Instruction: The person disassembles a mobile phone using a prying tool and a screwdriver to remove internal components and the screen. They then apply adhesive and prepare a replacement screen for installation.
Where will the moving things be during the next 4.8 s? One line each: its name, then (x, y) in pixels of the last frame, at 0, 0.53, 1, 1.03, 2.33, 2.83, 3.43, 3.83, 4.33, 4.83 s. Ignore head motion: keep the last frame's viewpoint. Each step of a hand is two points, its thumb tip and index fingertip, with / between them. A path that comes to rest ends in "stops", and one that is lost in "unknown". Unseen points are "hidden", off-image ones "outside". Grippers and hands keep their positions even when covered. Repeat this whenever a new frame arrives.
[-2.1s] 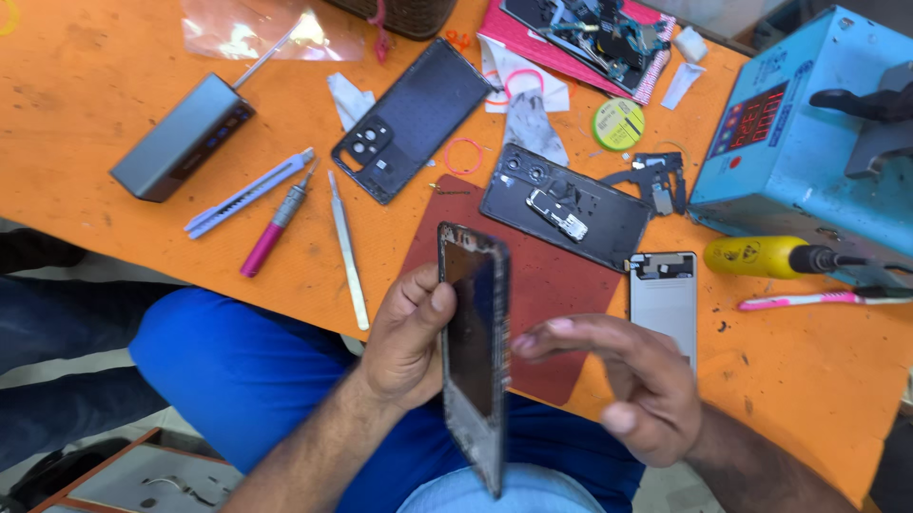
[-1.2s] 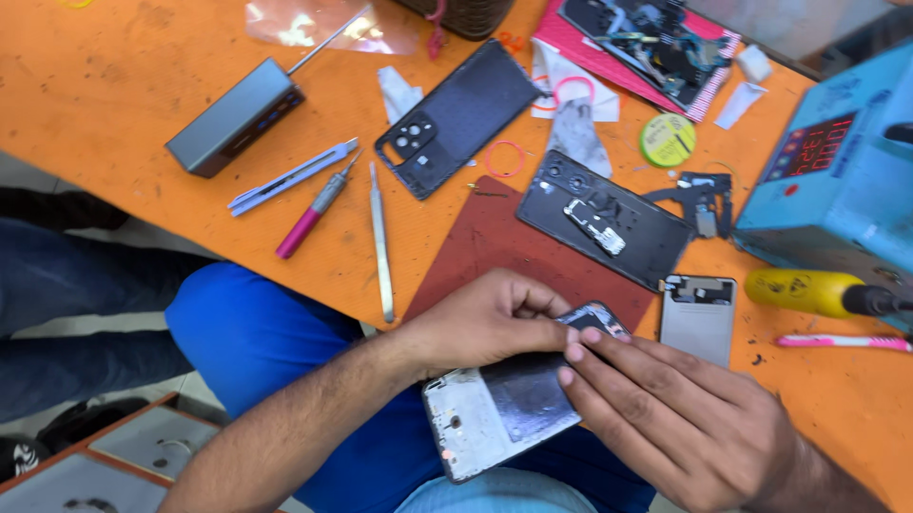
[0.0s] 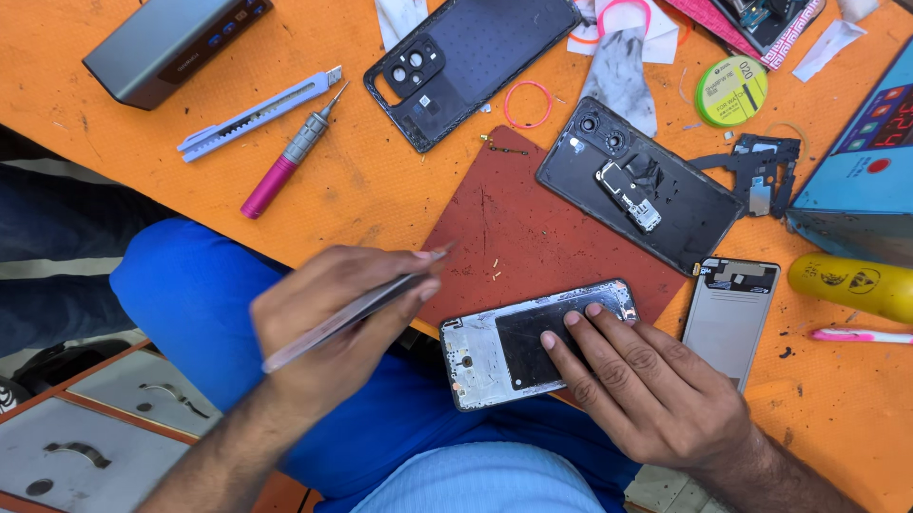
silver metal tweezers: (354, 311) (374, 390) (370, 398) (370, 397) (402, 394) (448, 382) (453, 384) (471, 374) (511, 361) (508, 370)
left hand: (426, 283)/(410, 258) (447, 353)/(438, 335) (441, 360)/(430, 347) (440, 360)/(428, 347) (465, 353)/(455, 341) (494, 348)/(493, 329) (499, 341)/(496, 328) (514, 338)/(512, 321) (540, 338)/(542, 314) (536, 333)/(531, 320)

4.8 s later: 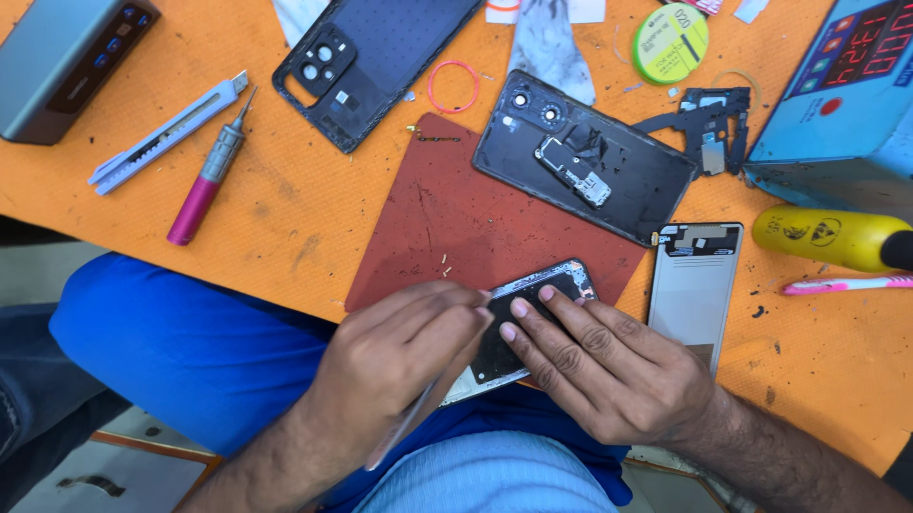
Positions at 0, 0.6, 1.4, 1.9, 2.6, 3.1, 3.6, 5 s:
silver metal tweezers: (429, 388) (493, 349) (494, 359) (508, 354) (404, 392) (425, 388) (417, 389) (339, 429)
left hand: (483, 330)/(472, 318) (536, 305)/(534, 288) (528, 321)/(535, 287) (538, 315)/(542, 285) (467, 328)/(462, 316) (480, 328)/(470, 317) (466, 342)/(462, 327) (398, 368)/(382, 362)
right hand: (539, 354)/(512, 319) (539, 358)/(526, 328) (543, 354)/(529, 331) (538, 357)/(525, 332) (534, 359)/(510, 320) stops

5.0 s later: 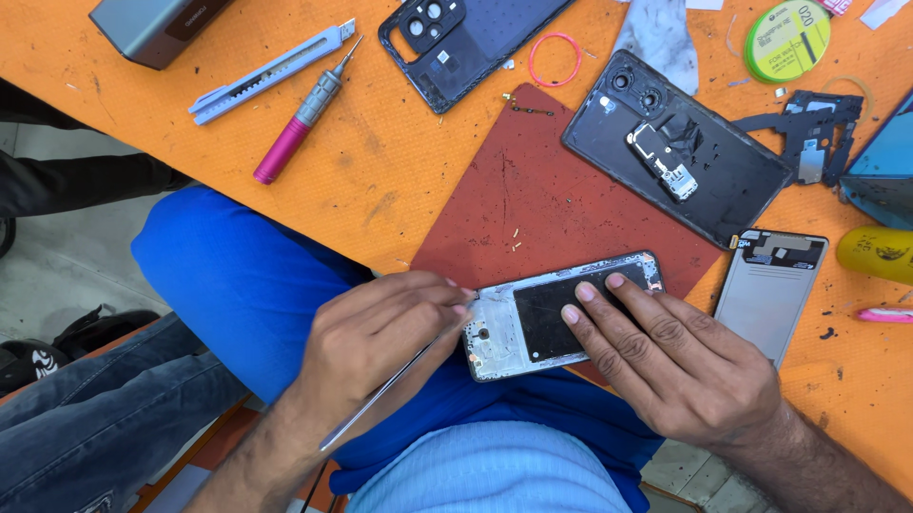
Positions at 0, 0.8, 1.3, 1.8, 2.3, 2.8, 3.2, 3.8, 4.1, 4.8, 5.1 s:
silver metal tweezers: (399, 373) (399, 371) (426, 365) (499, 347) (504, 350) (495, 351) (512, 339) (552, 323) (489, 338) (455, 347) (392, 370)
left hand: (462, 326)/(450, 317) (467, 322)/(455, 309) (488, 315)/(483, 300) (545, 311)/(540, 299) (551, 304)/(543, 293) (552, 304)/(550, 286) (573, 296)/(570, 282) (609, 284)/(599, 272) (548, 299)/(539, 288) (517, 311)/(510, 297) (465, 320)/(453, 308)
right hand: (602, 339)/(575, 303) (592, 345)/(574, 304) (588, 346)/(572, 305) (591, 342)/(572, 302) (591, 342)/(572, 300) (585, 344)/(571, 301) (585, 347)/(574, 304) (592, 344)/(579, 311) (586, 345)/(573, 304) (593, 340)/(571, 301) (586, 346)/(570, 305)

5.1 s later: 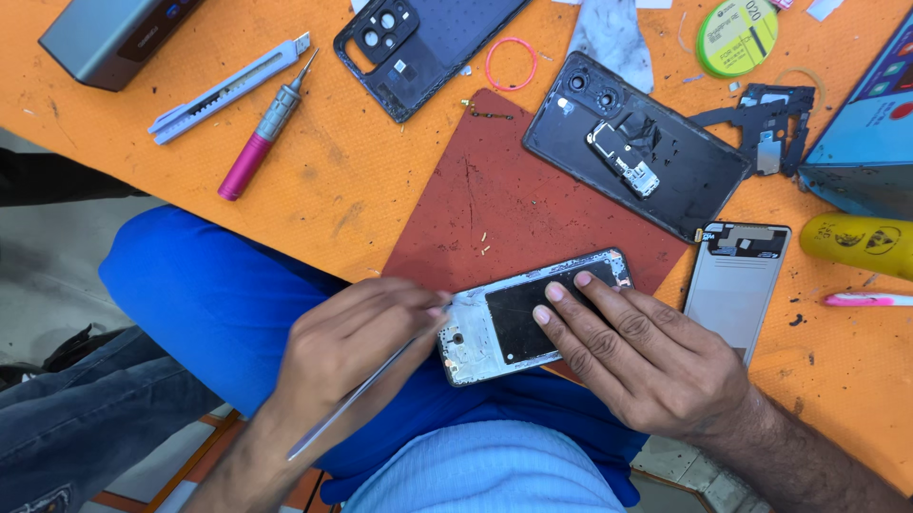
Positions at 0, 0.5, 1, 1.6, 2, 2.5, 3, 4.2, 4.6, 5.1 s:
silver metal tweezers: (371, 380) (398, 360) (396, 362) (395, 357) (409, 350) (402, 355) (462, 332) (525, 309) (339, 373) (344, 396)
left hand: (443, 326)/(429, 315) (443, 328)/(460, 308) (440, 334)/(457, 315) (440, 331)/(460, 305) (453, 327)/(467, 307) (447, 330)/(473, 303) (499, 310)/(522, 290) (553, 301)/(573, 278) (426, 317)/(414, 305) (409, 333)/(394, 323)

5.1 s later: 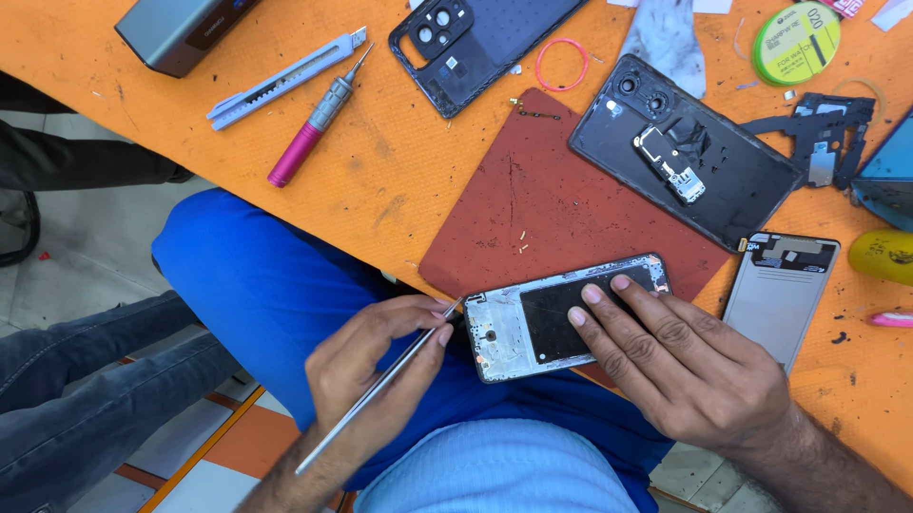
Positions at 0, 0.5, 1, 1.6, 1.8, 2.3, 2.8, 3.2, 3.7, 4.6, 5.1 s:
phone chassis with silver and black inner face: (568, 318) (567, 320) (630, 326) (630, 400) (595, 388) (589, 374) stops
silver metal tweezers: (379, 386) (465, 464) (513, 420) (411, 405) (403, 374) (436, 366) (434, 363) (440, 367) (462, 360) (466, 344) (443, 357)
left hand: (444, 328)/(432, 317) (540, 399)/(530, 355) (592, 346)/(596, 308) (543, 406)/(546, 334) (480, 298)/(491, 267) (495, 321)/(497, 310) (500, 318)/(485, 316) (511, 317)/(492, 318) (526, 317)/(520, 309) (538, 303)/(536, 295) (512, 316)/(508, 308)
right hand: (610, 343)/(582, 305) (637, 337)/(629, 302) (694, 421)/(792, 237) (639, 405)/(606, 362) (612, 404)/(578, 364) (606, 392)/(570, 346) stops

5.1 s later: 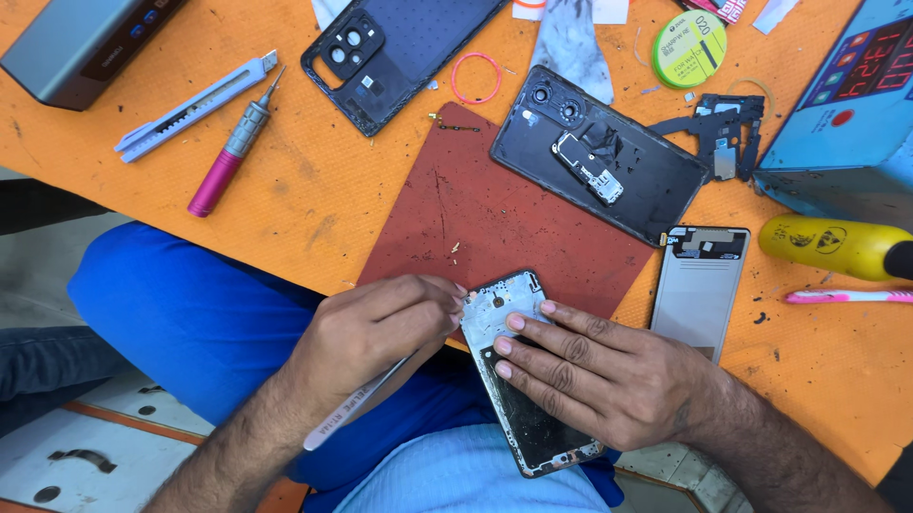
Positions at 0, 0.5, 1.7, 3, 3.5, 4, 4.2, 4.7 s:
phone chassis with silver and black inner face: (532, 372) (527, 372) (529, 373) (529, 374) (536, 391) (552, 343) (540, 332) (543, 323)
silver metal tweezers: (384, 376) (368, 377) (389, 379) (421, 341) (316, 361) (348, 353) (352, 382) (363, 442)
left hand: (451, 327)/(445, 320) (436, 336)/(423, 330) (450, 329)/(444, 325) (483, 312)/(480, 296) (402, 303)/(384, 308) (416, 304)/(401, 291) (426, 335)/(408, 324) (425, 377)/(404, 382)
right hand: (549, 390)/(508, 357) (548, 390)/(509, 356) (551, 392)/(509, 359) (547, 389)/(507, 354) (553, 405)/(527, 371) (550, 354)/(524, 336) (531, 346)/(503, 324) (524, 350)/(501, 322)

